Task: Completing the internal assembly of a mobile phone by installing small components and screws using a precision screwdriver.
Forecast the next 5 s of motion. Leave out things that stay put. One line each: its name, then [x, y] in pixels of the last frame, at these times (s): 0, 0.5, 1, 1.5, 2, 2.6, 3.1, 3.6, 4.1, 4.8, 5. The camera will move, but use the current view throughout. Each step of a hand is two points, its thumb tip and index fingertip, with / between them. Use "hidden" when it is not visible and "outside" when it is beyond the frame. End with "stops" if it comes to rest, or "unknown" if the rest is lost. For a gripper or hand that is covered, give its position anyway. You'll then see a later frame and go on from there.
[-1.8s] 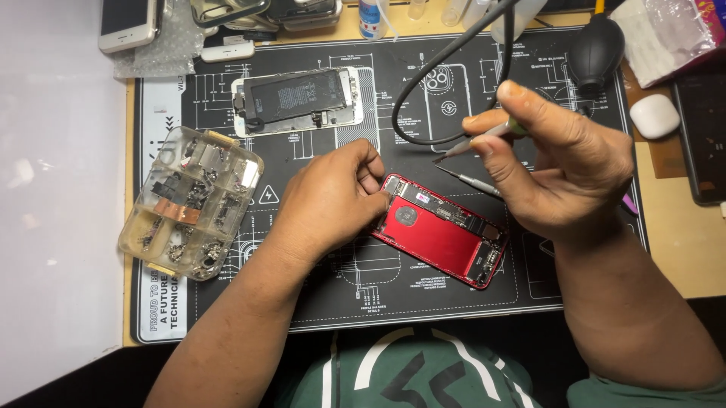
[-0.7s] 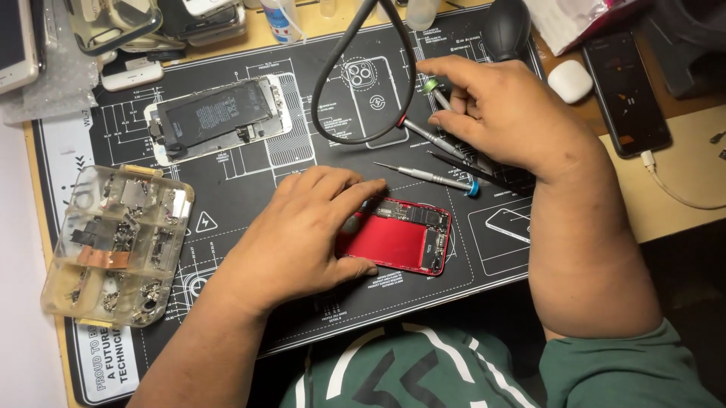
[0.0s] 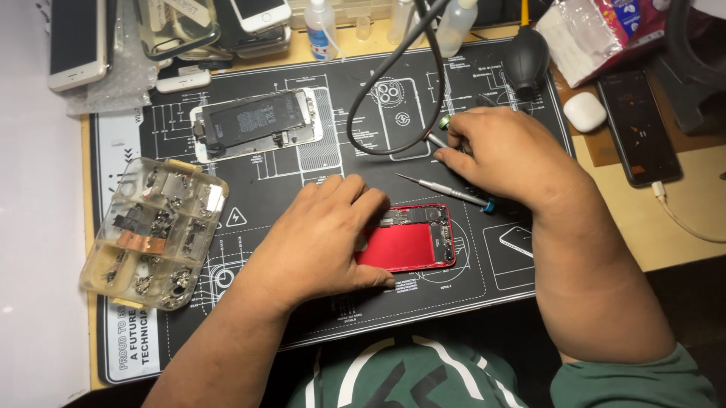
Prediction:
red-capped precision screwdriver: [453, 153] [531, 56] [499, 112] [489, 118] [465, 117] [446, 139] [437, 150] [439, 151] [448, 145] [474, 129] [469, 131]
tiny screw: hidden hidden hidden hidden hidden [359, 149] [358, 153] [360, 152] [360, 144] [387, 125] [387, 127]
left hand: [392, 284]/[377, 213] [255, 133]/[276, 128] [314, 174]/[314, 170] [324, 173]/[320, 172] [340, 149]/[342, 154] [345, 154]/[353, 159] [347, 154]/[353, 158] [347, 155]/[358, 158] [299, 129]/[313, 130] [287, 209]/[297, 187] [299, 226]/[299, 203]
right hand: [441, 154]/[462, 152] [542, 45]/[548, 35] [477, 132]/[476, 118] [465, 139]/[465, 119] [437, 130]/[435, 118] [407, 154]/[406, 138] [400, 166]/[394, 149] [400, 163]/[397, 146] [416, 159]/[421, 139] [443, 134]/[455, 118] [442, 136]/[456, 116]

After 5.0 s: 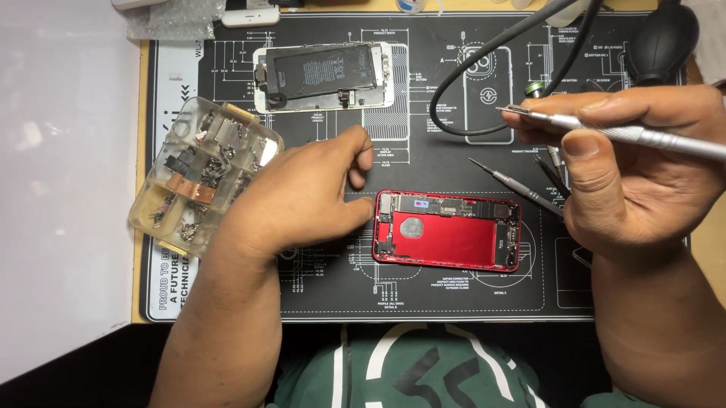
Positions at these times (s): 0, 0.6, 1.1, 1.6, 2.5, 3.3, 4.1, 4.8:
red-capped precision screwdriver: [630, 134] [621, 136] [625, 141] [649, 141] [451, 237] [435, 245] [388, 259] [378, 262]
left hand: [359, 203]/[362, 177] [356, 232]/[379, 185] [362, 254]/[384, 185] [372, 269]/[386, 181] [372, 268]/[385, 190] [381, 266]/[384, 193] [382, 268]/[380, 196] [381, 261]/[381, 198]
right hand: [573, 131]/[599, 108] [568, 134]/[588, 114] [560, 137]/[570, 115] [573, 135]/[592, 111] [423, 260]/[404, 247] [410, 263]/[396, 250] [389, 266]/[385, 257] [385, 269]/[384, 255]

